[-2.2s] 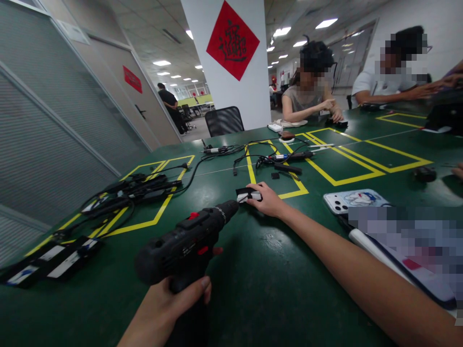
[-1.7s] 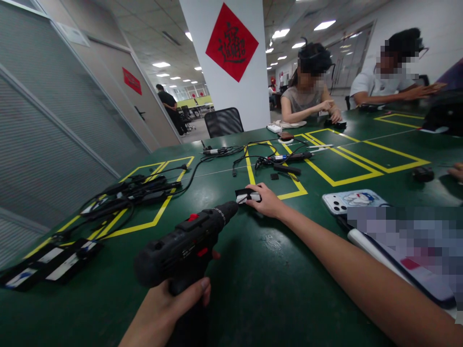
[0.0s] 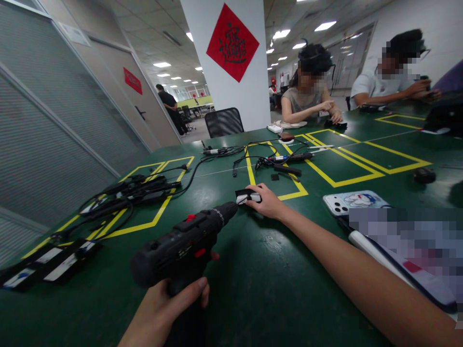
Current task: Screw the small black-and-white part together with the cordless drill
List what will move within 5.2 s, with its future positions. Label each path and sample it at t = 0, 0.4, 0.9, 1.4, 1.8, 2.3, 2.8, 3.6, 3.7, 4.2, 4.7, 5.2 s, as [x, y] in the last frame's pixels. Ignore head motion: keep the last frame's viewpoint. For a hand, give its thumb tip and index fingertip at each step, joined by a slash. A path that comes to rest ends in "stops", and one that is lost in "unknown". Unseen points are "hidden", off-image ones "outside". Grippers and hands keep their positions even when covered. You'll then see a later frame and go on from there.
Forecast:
black and red cordless drill: [182, 251] [182, 251] [183, 250] [183, 251] [185, 250] [185, 253] [190, 254] stops
left hand: [208, 270]/[210, 263] [209, 270]/[210, 265] [209, 270]/[210, 265] [207, 272]/[209, 276] [210, 273]/[211, 264] [210, 274]/[212, 266] [216, 277]/[214, 269] [214, 278]/[216, 270] [213, 277]/[217, 276] [217, 281]/[221, 260] [216, 278]/[218, 257] [217, 284]/[223, 264]

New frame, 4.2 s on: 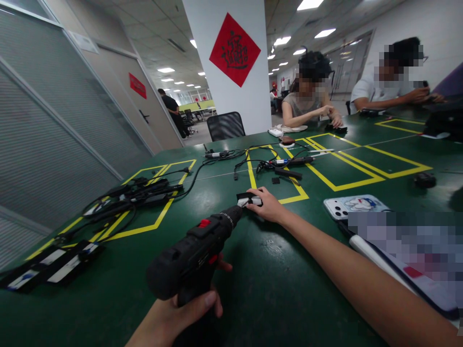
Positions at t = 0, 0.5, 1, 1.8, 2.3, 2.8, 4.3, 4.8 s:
left hand: [220, 284]/[223, 263] [219, 281]/[221, 261] [219, 287]/[225, 267] [220, 284]/[220, 264] [215, 283]/[218, 283] [214, 281]/[217, 258] [209, 278]/[220, 266] unknown
right hand: [248, 206]/[247, 191] [248, 206]/[247, 191] [248, 206]/[247, 191] [248, 206]/[247, 191] [249, 206]/[247, 192] [249, 206]/[246, 192] [259, 190]/[250, 186] unknown

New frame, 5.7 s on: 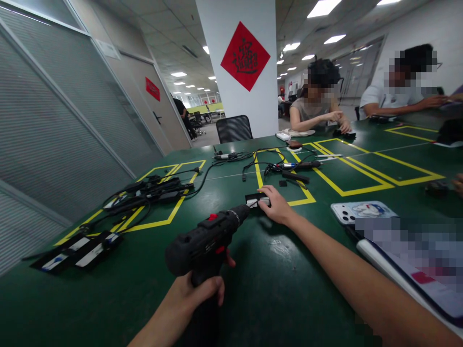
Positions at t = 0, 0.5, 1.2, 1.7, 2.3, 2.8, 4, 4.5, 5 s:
left hand: [225, 271]/[232, 264] [227, 270]/[230, 266] [230, 272]/[230, 251] [232, 273]/[232, 259] [231, 272]/[230, 249] [233, 275]/[234, 264] [231, 274]/[229, 250] [232, 272]/[229, 250] [225, 272]/[231, 265]

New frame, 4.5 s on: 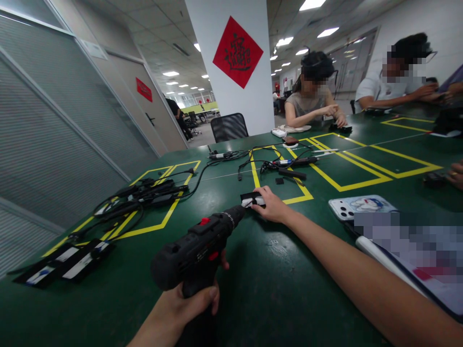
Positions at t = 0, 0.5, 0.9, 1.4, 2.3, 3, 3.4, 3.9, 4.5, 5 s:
left hand: [224, 280]/[223, 254] [217, 280]/[226, 271] [220, 279]/[225, 264] [220, 278]/[220, 255] [217, 275]/[223, 262] [218, 276]/[221, 255] [217, 275]/[222, 262] [216, 275]/[221, 265] [217, 274]/[224, 256] [219, 279]/[224, 278]

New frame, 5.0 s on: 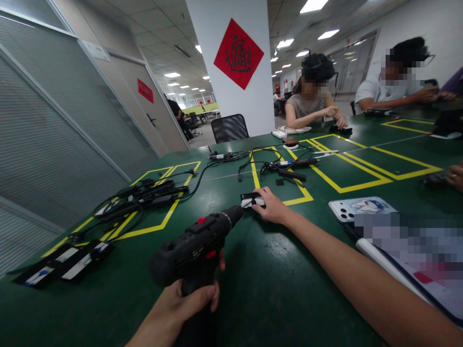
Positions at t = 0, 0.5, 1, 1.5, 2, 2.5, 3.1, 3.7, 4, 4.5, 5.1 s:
black and red cordless drill: [194, 253] [194, 253] [193, 252] [192, 251] [192, 251] [192, 252] [201, 255] [203, 256] [198, 252] [192, 249] [203, 253]
left hand: [219, 281]/[223, 280] [218, 279]/[224, 272] [218, 278]/[225, 262] [218, 277]/[225, 265] [217, 277]/[224, 262] [218, 277]/[227, 268] [224, 288]/[227, 271] [219, 284]/[222, 255] [213, 282]/[219, 262] [210, 274]/[217, 257] [218, 279]/[221, 264]

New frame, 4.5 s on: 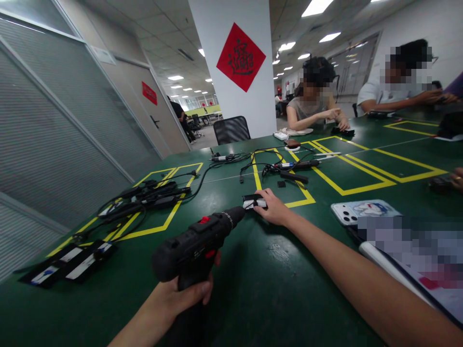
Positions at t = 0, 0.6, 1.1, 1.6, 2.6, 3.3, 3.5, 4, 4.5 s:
black and red cordless drill: [195, 251] [205, 255] [197, 252] stops
left hand: [212, 276]/[219, 259] [220, 281]/[223, 266] [217, 274]/[222, 263] stops

